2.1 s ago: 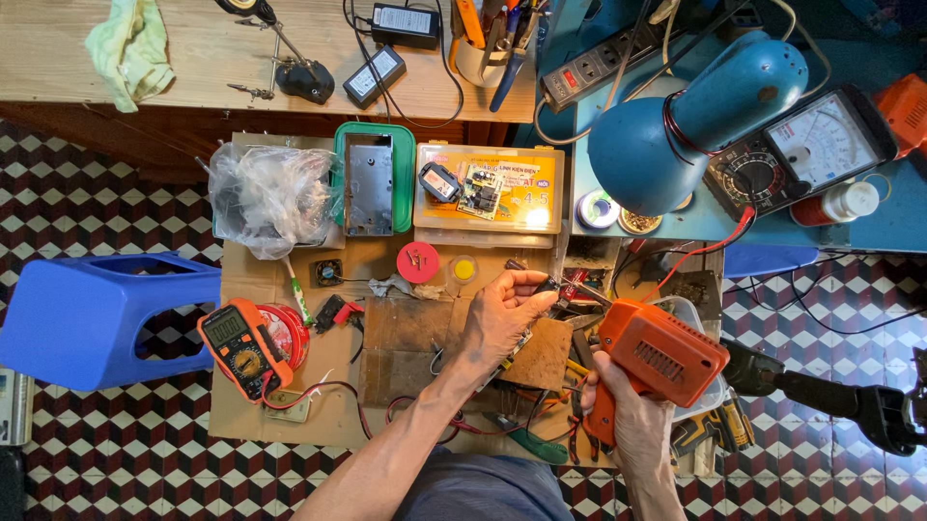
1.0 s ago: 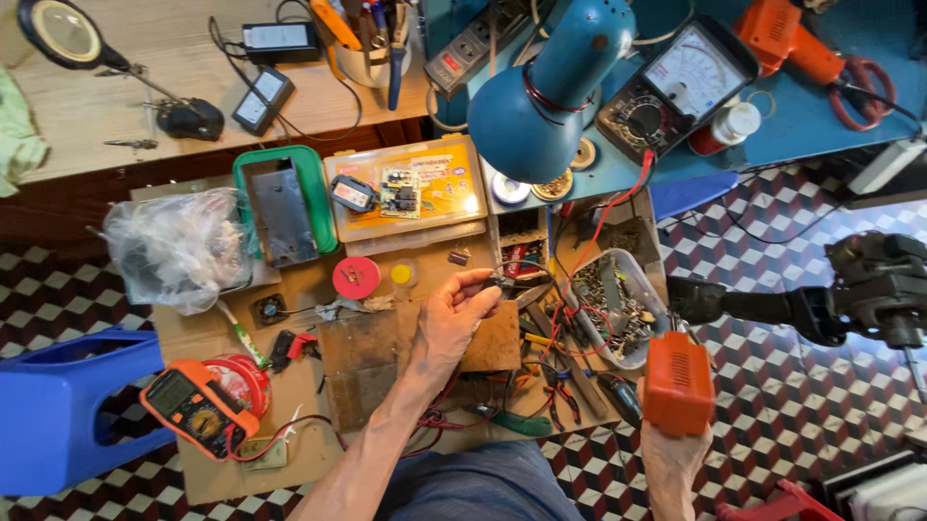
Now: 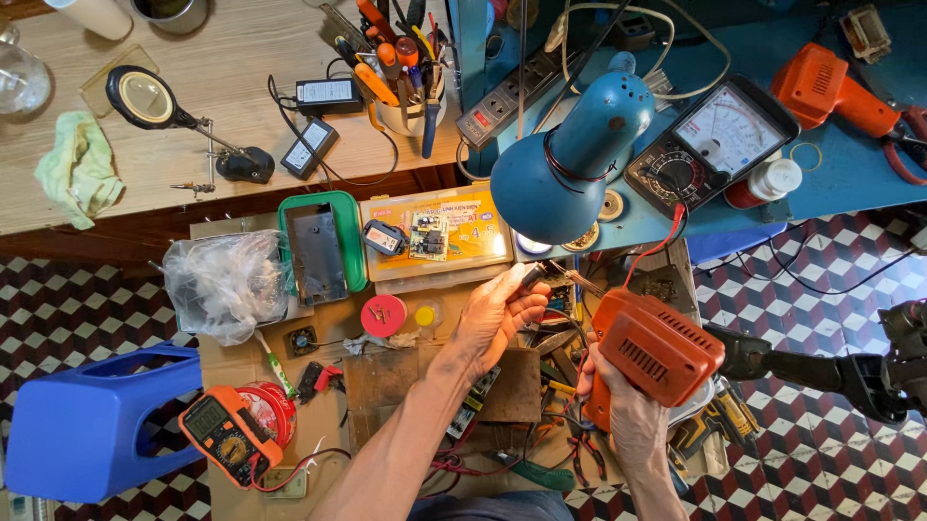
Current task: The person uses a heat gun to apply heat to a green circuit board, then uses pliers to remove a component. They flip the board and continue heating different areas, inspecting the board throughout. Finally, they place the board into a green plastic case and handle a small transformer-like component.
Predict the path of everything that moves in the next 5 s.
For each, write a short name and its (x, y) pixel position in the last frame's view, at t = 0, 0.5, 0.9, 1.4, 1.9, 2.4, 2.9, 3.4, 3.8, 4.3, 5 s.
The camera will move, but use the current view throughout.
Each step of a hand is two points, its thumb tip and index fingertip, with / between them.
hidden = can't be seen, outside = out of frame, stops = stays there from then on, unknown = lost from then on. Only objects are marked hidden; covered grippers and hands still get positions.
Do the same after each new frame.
orange soldering gun: (650, 349) (639, 348) (635, 345) (717, 424) (682, 383) (653, 362) stops
small black capacitor: (533, 275) (535, 278) (533, 278) (521, 297) (480, 342) (454, 368) (451, 395) (470, 330) (492, 291) (492, 275) (496, 276)
red and black needle-nose pliers: (584, 446) (584, 446) (584, 446) (584, 446) (584, 446) (584, 446) (576, 439) outside (542, 377) (506, 338) (515, 342)
left hand: (514, 269)/(534, 273) (516, 272)/(536, 279) (514, 273)/(534, 281) (501, 290)/(520, 286) (466, 349)/(477, 334) (442, 381)/(450, 356) (442, 404)/(455, 373) (456, 329)/(461, 306) (476, 280)/(483, 272) (476, 264)/(491, 260) (480, 268)/(495, 258)
right hand: (598, 353)/(598, 339) (589, 357)/(590, 345) (588, 356)/(585, 345) (689, 429)/(748, 421) (682, 416)/(726, 394) (653, 429)/(669, 413) (568, 465)/(590, 444) (635, 516)/(614, 520) (532, 400)/(515, 394) (500, 354)/(481, 359) (517, 353)/(495, 362)

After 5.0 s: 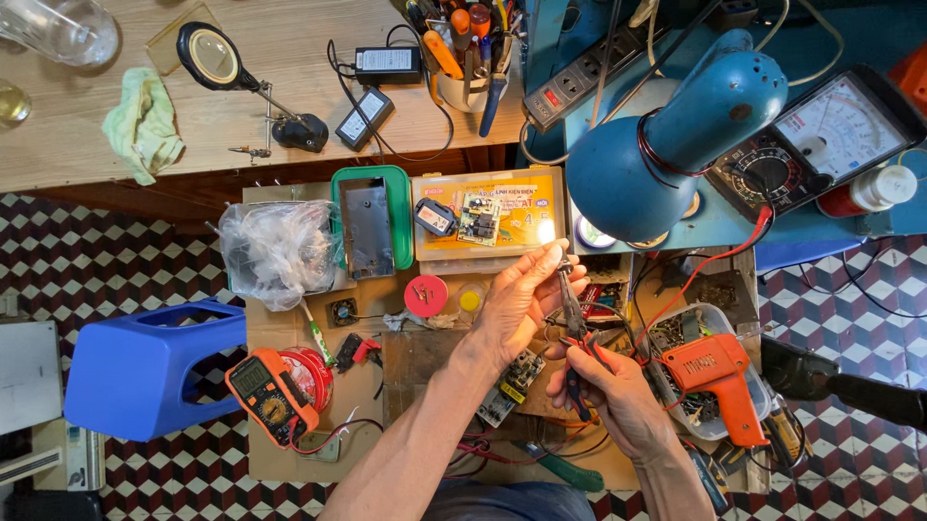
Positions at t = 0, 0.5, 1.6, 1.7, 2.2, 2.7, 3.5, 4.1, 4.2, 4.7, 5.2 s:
left hand: (550, 255)/(565, 245) (550, 255)/(561, 243) (536, 263)/(550, 252) (538, 261)/(548, 252) (545, 262)/(555, 254) (547, 267)/(554, 256) (547, 268)/(554, 259) (548, 265)/(550, 259) (547, 265)/(550, 260) (534, 268)/(553, 258) (537, 270)/(555, 260)
right hand: (580, 349)/(553, 354) (582, 348)/(556, 360) (575, 358)/(547, 359) (576, 357)/(549, 359) (588, 359)/(563, 365) (586, 357)/(563, 367) (593, 353)/(572, 376) (585, 363)/(558, 368) stops

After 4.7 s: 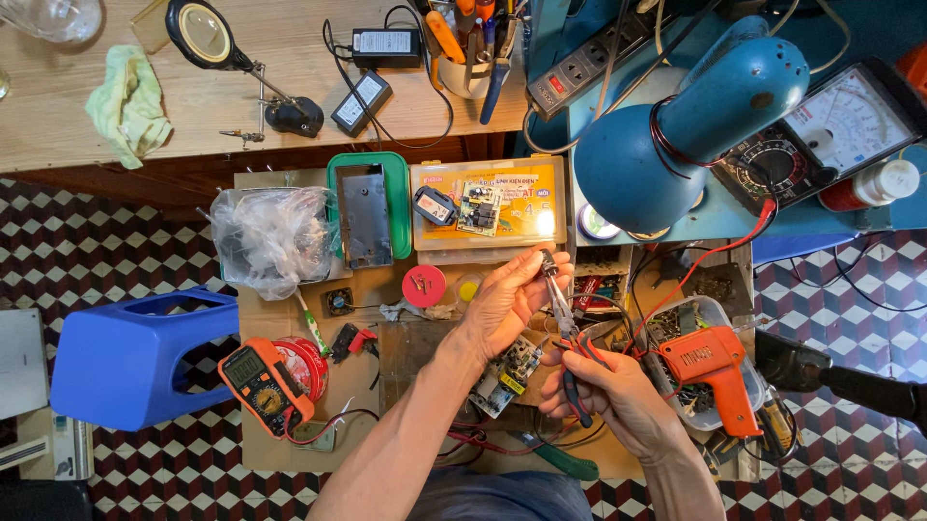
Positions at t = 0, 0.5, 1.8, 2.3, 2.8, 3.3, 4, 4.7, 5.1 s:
small black capacitor: (549, 265) (550, 266) (551, 266) (537, 267) (462, 337) (433, 370) (590, 466) (683, 402) (696, 326)
red and black needle-nose pliers: (571, 337) (573, 337) (576, 336) (597, 366) (621, 414) (606, 418) stops
circuit board with yellow transformer and green underside: (507, 376) (507, 376) (507, 376) (507, 376) (507, 376) (507, 376) (507, 376) (520, 404) (593, 342)
left hand: (532, 256)/(551, 246) (535, 258)/(553, 248) (539, 262)/(555, 250) (524, 264)/(540, 248) (449, 337)/(460, 321) (447, 381)/(431, 351) (498, 390)/(470, 351) (539, 408)/(513, 366) (601, 333)/(602, 310)
right hand: (573, 352)/(549, 358) (579, 350)/(553, 359) (583, 346)/(564, 368) (596, 379)/(574, 377) (607, 429)/(626, 423) (605, 432)/(620, 427) (613, 474)/(607, 458) (710, 417)/(699, 391) (724, 337)/(709, 314)

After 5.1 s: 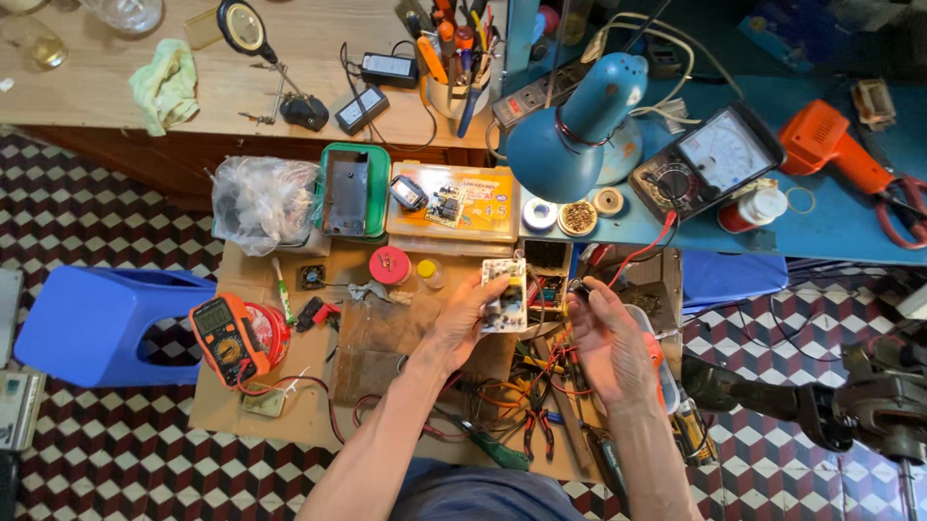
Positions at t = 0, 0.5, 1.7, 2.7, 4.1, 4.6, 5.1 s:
small black capacitor: (581, 291) (534, 278) (530, 285) (499, 313) (493, 327) stops
circuit board with yellow transformer and green underside: (503, 295) (499, 267) (498, 282) (462, 298) (461, 321) stops
left hand: (505, 280)/(513, 272) (498, 254)/(506, 252) (490, 262)/(503, 268) (461, 300)/(456, 288) (467, 330)/(460, 318) stops
right hand: (599, 297)/(592, 284) (545, 281)/(542, 269) (545, 281)/(542, 276) (503, 325)/(509, 309) (495, 336)/(500, 322) stops

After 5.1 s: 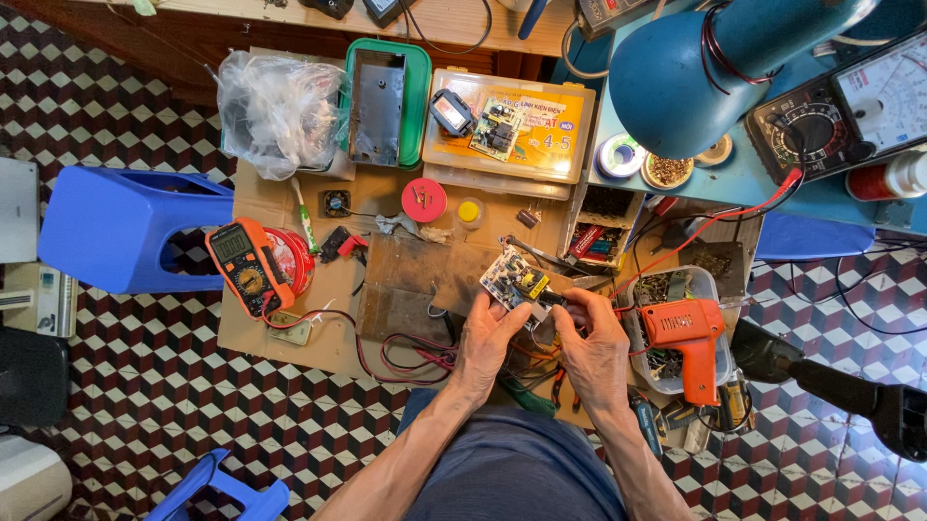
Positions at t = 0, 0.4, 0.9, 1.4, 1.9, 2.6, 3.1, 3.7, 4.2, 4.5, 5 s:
small black capacitor: (553, 298) (558, 293) (562, 274) (549, 273) (548, 269) (556, 284) stops
left hand: (524, 308)/(517, 284) (521, 306)/(521, 284) (504, 292)/(502, 280) stops
right hand: (557, 312)/(566, 294) (562, 308)/(569, 290) (569, 283)/(571, 270) (548, 282)/(549, 267) (544, 279)/(543, 266) (564, 295)/(566, 279) (566, 297)/(567, 282) (569, 297)/(582, 270) (567, 295)/(579, 268) (567, 288)/(579, 262) (563, 287)/(574, 260)

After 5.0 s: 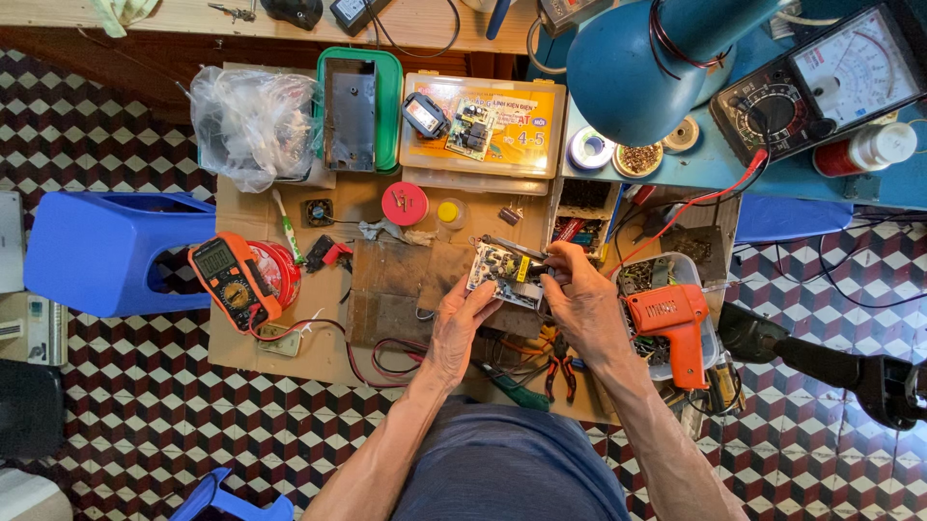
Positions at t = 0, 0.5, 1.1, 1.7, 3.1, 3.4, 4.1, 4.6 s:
circuit board with yellow transformer and green underside: (507, 275) (511, 273) (510, 271) (507, 274) (488, 288) (478, 283) (480, 275) (529, 243)
left hand: (487, 284)/(500, 272) (493, 282)/(507, 270) (491, 282)/(505, 270) (486, 284)/(499, 270) (455, 282)/(465, 285) (470, 314)/(444, 253) (482, 295)/(472, 248) (541, 236)/(542, 228)
right hand: (542, 277)/(551, 250) (543, 276)/(552, 252) (542, 278)/(552, 253) (538, 279)/(541, 261) (506, 315)/(488, 257) (502, 310)/(485, 255) (492, 299)/(490, 221) (512, 288)/(571, 224)

